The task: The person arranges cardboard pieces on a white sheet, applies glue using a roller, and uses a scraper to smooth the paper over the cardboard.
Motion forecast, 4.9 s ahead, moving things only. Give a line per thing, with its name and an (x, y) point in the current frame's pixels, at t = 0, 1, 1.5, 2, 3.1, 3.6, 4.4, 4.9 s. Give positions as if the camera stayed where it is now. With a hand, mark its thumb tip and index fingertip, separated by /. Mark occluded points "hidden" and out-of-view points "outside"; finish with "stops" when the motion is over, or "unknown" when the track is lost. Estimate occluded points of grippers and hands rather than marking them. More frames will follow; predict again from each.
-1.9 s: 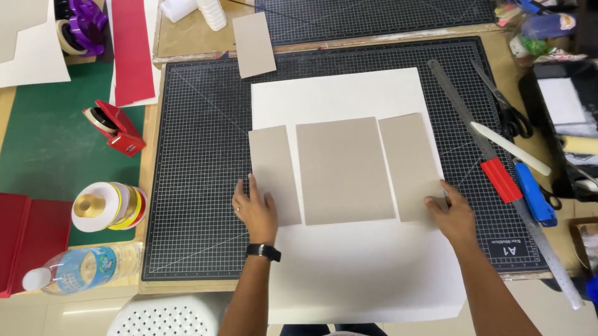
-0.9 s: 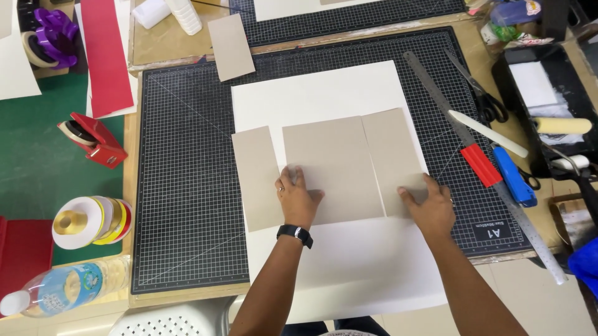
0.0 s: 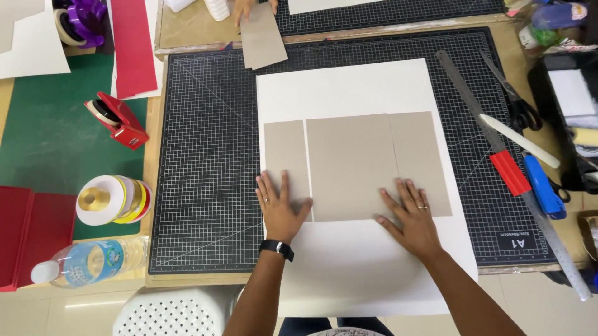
glue roller with black handle: (585, 149) (585, 149) outside outside outside outside outside outside
right hand: (378, 220)/(379, 192) (494, 196)/(521, 175) outside outside outside outside outside outside

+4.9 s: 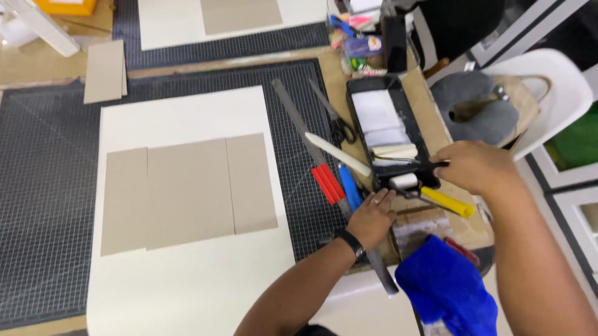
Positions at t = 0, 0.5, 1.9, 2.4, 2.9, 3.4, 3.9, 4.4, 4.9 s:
glue roller with black handle: (400, 161) (400, 138) (205, 186) (169, 208) (166, 185) (161, 174) (168, 190) (183, 172) (186, 161)
left hand: (385, 220)/(388, 218) (384, 220)/(389, 218) (230, 237)/(235, 211) (237, 246)/(240, 224) (232, 262)/(237, 236) (232, 260)/(235, 238) (231, 259)/(234, 241) (229, 259)/(233, 241) (230, 255)/(234, 236)
right hand: (439, 167)/(431, 160) (436, 157)/(429, 148) (264, 232)/(266, 211) (221, 250)/(228, 239) (206, 220)/(214, 206) (203, 207)/(209, 193) (213, 217)/(221, 205) (226, 201)/(233, 188) (223, 194)/(230, 182)

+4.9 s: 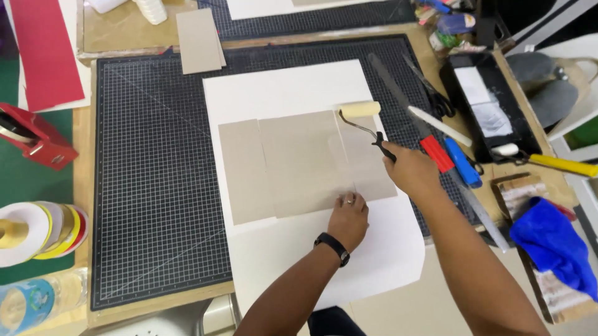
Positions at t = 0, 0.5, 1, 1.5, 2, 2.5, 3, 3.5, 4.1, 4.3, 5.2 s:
glue roller with black handle: (366, 130) (388, 216) (393, 224) (384, 194) (371, 130) (394, 223) (382, 192) (378, 195) (387, 225) (388, 198) (341, 218)
left hand: (364, 224)/(361, 207) (336, 214)/(337, 206) (325, 210)/(337, 205) (335, 210)/(339, 204) (334, 211)/(337, 203) (327, 210)/(337, 205) (328, 211)/(338, 206) (332, 212)/(338, 204) (326, 212)/(338, 206) (327, 212)/(337, 204) (302, 218)/(306, 203)
right hand: (387, 162)/(383, 152) (425, 264)/(421, 237) (431, 273)/(427, 245) (420, 234)/(412, 217) (395, 165)/(392, 150) (432, 272)/(428, 248) (417, 235)/(408, 214) (408, 242)/(402, 221) (426, 270)/(420, 248) (426, 256)/(423, 229) (370, 263)/(366, 242)

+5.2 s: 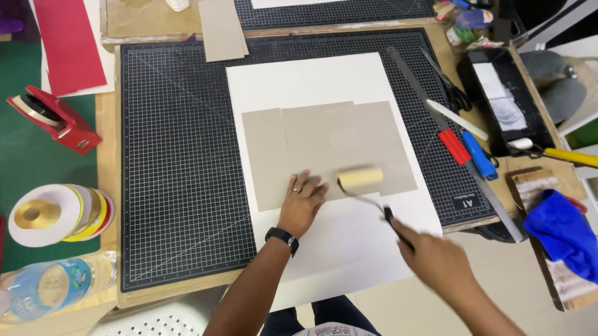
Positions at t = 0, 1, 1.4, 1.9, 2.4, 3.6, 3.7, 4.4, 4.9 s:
glue roller with black handle: (368, 200) (342, 190) (328, 148) (350, 210) (323, 175) (340, 131) (345, 150) (544, 138) (532, 137)
left hand: (322, 203)/(327, 188) (311, 209)/(293, 170) (311, 209)/(293, 171) (314, 210)/(295, 172) (309, 206)/(301, 185) (304, 206)/(299, 195) (304, 207)/(299, 197) (317, 200)/(313, 186) (505, 183)/(518, 167)
right hand: (397, 242)/(391, 223) (364, 235)/(360, 212) (347, 186)/(342, 166) (385, 264)/(382, 235) (340, 218)/(338, 197) (360, 169)/(358, 153) (364, 187)/(360, 170) (582, 189)/(583, 174) (573, 156)/(564, 145)

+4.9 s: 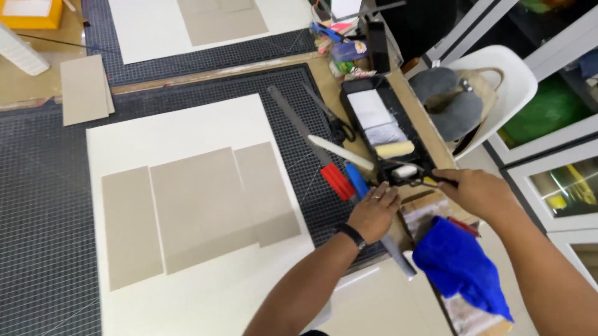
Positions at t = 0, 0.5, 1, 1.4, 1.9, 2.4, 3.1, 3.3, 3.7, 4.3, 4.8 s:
narrow grey cardboard piece: (131, 226) (131, 226) (131, 226) (131, 226) (131, 226) (131, 226) (127, 223) (129, 221) (127, 222) (119, 226) (119, 226)
glue roller with black handle: (404, 164) (387, 122) (398, 124) (398, 125) (411, 151) (416, 152) (270, 223) (256, 234) (195, 246) (269, 232) (183, 261)
left hand: (389, 214)/(399, 196) (396, 193)/(400, 180) (389, 197)/(399, 180) (391, 196)/(399, 181) (389, 196)/(397, 180) (392, 193)/(398, 180) (146, 253)/(122, 246) (150, 253)/(109, 249) (152, 255)/(112, 248) (152, 255)/(110, 247) (140, 259)/(111, 246)
right hand: (439, 183)/(434, 170) (413, 140)/(406, 132) (432, 142)/(425, 137) (431, 139)/(425, 133) (447, 153)/(437, 149) (451, 152)/(446, 149) (344, 208)/(320, 201) (318, 212)/(297, 213) (258, 224)/(237, 226) (327, 211)/(302, 208) (242, 234)/(223, 236)

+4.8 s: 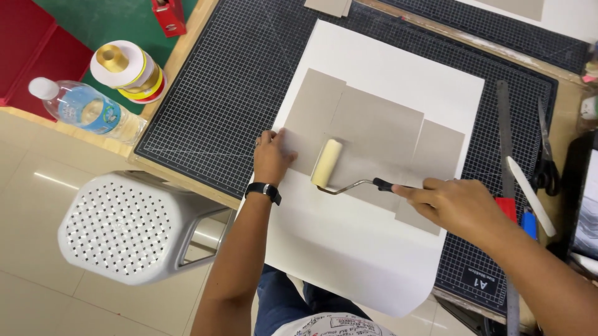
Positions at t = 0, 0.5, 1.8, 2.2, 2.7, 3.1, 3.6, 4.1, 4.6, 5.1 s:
glue roller with black handle: (349, 184) (354, 185) (385, 165) (391, 167) (383, 135) (404, 118) (398, 121) (413, 127) (414, 129) (381, 116)
right hand: (417, 201)/(398, 190) (422, 204)/(402, 193) (451, 183)/(431, 170) (458, 188)/(437, 171) (445, 151)/(428, 139) (478, 126)/(459, 113) (466, 129)/(448, 117) (485, 138)/(467, 126) (485, 139)/(466, 126) (438, 123)/(426, 113)

